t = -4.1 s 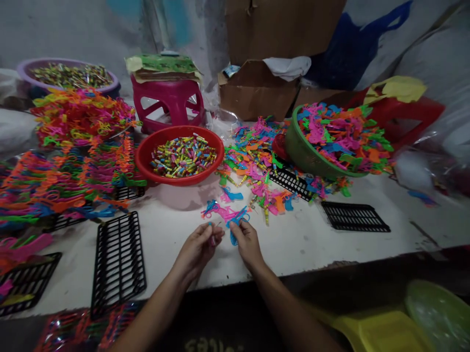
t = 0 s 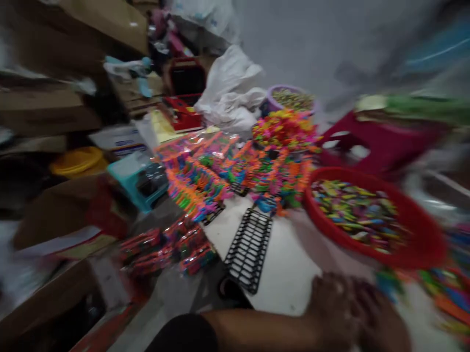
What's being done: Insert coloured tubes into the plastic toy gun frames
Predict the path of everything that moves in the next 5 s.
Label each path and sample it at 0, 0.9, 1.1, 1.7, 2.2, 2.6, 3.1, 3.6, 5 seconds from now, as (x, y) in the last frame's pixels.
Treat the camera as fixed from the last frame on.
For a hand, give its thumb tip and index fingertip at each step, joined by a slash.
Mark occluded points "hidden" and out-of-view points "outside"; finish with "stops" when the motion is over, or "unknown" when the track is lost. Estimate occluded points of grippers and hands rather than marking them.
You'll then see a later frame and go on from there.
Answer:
blue and pink toy gun frame: outside outside outside outside outside outside outside outside (402, 326)
handful of coloured tubes: hidden hidden hidden (367, 333) (336, 306) (352, 330) outside outside (357, 332)
left hand: (367, 332)/(352, 281) (362, 229)/(352, 224) (370, 217)/(360, 214) outside/(375, 340) (361, 328)/(353, 319) outside/(365, 342) outside outside outside/(359, 326)
right hand: (346, 305)/(339, 285) (374, 330)/(376, 313) (375, 329)/(379, 313) outside/(389, 348) outside outside outside outside (400, 343)/(407, 328)

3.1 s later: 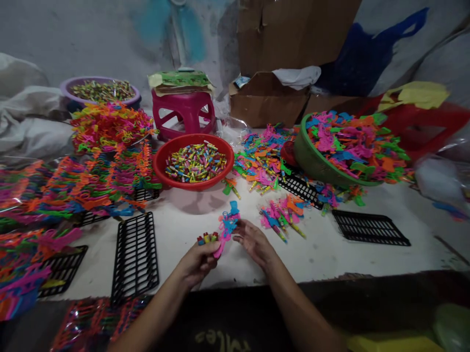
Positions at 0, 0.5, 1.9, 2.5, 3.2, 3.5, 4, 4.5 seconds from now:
pink and blue toy gun frame: (224, 236) (235, 236) hidden hidden hidden hidden hidden hidden
blue and pink toy gun frame: (233, 211) (233, 211) (231, 211) (224, 233) (238, 222) (238, 224) hidden hidden
handful of coloured tubes: (207, 239) (214, 240) (213, 237) (208, 234) (218, 239) (219, 245) (202, 230) (200, 225)
green and orange toy gun with tube: (231, 187) (231, 187) (231, 187) (231, 187) (231, 187) (231, 187) (231, 187) (251, 201)
left hand: (224, 245)/(219, 248) (228, 240)/(225, 236) (221, 236)/(217, 231) (219, 230)/(223, 238) (230, 237)/(228, 232) (231, 242)/(232, 238) (214, 227)/(211, 226) (204, 222)/(202, 219)
right hand: (242, 229)/(235, 226) (234, 227)/(240, 231) (233, 219)/(233, 209) (223, 234)/(224, 219) (235, 221)/(236, 228) (234, 224)/(234, 231) (255, 189)/(258, 188) (255, 214)/(257, 214)

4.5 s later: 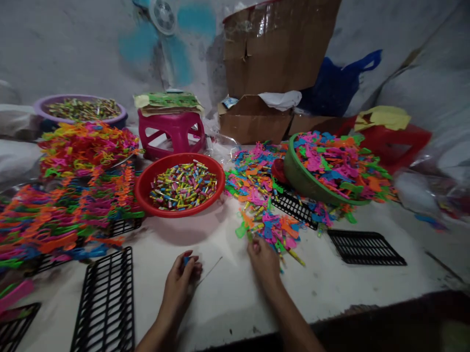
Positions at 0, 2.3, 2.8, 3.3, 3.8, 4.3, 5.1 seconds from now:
orange and pink toy gun frame: hidden hidden hidden (295, 197) (219, 260) (227, 258) (229, 259)
handful of coloured tubes: (188, 261) hidden hidden (201, 281) (190, 282) (190, 275) (209, 288)
right hand: (250, 243)/(252, 242) (332, 193)/(326, 190) (351, 185)/(344, 182) (315, 204)/(309, 200) (228, 264)/(227, 267) (225, 263)/(228, 272) (225, 264)/(223, 271)

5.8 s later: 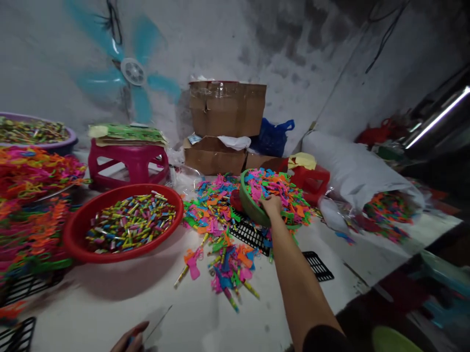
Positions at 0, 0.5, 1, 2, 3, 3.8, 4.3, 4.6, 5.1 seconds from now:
green and pink toy gun frame: hidden (197, 267) (156, 312) (166, 305) (155, 317) (157, 313) (156, 316) (154, 312) (156, 341)
right hand: (258, 199)/(264, 199) (199, 264)/(205, 277) (168, 309)/(174, 326) (165, 301)/(166, 315) unknown

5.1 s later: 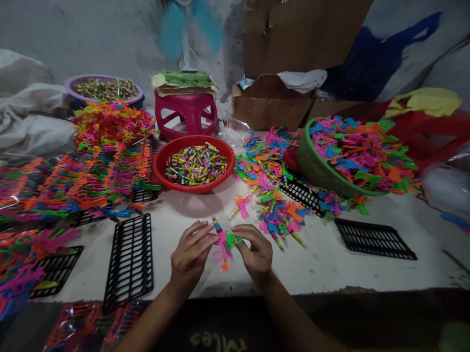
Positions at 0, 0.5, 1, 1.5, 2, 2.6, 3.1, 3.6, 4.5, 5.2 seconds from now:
green and pink toy gun frame: (225, 245) (221, 244) (223, 230) (222, 230) (222, 229) (218, 228) (210, 234) (207, 238) (202, 245) (198, 235)
left hand: (210, 244)/(220, 237) (213, 246)/(219, 236) (220, 240)/(221, 234) (218, 241)/(219, 232) (219, 241)/(220, 231) (215, 236)/(215, 228) (212, 246)/(221, 235) (202, 236)/(214, 231) (214, 248)/(213, 241) (211, 236)/(210, 232)
right hand: (235, 238)/(232, 234) (233, 242)/(232, 239) (227, 232)/(227, 237) (225, 233)/(227, 241) (223, 234)/(224, 239) (226, 231)/(221, 247) (216, 237)/(215, 247) (213, 244)/(211, 239) (214, 247)/(214, 248) (233, 238)/(235, 253)

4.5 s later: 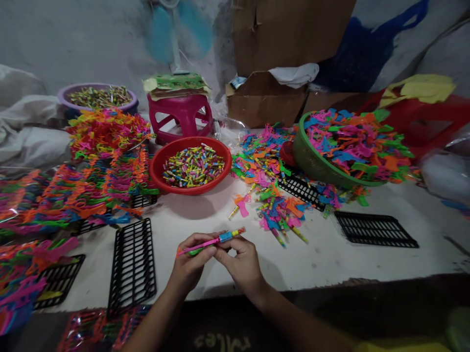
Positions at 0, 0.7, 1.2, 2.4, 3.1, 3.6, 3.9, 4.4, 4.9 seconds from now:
green and pink toy gun frame: (201, 246) (197, 236) (215, 232) (208, 234) (204, 240) (205, 242) (208, 245) (213, 241) (217, 245)
left hand: (213, 248)/(211, 241) (210, 237)/(209, 233) (221, 247)/(221, 231) (208, 242)/(209, 229) (205, 246)/(206, 244) (207, 247)/(209, 239) (208, 246)/(213, 233) (214, 245)/(217, 229) (212, 242)/(219, 228)
right hand: (213, 247)/(213, 249) (231, 237)/(234, 252) (231, 229)/(231, 241) (214, 233)/(213, 228) (213, 235)/(212, 233) (215, 236)/(213, 235) (216, 237)/(215, 238) (220, 236)/(222, 237) (226, 233)/(225, 237)

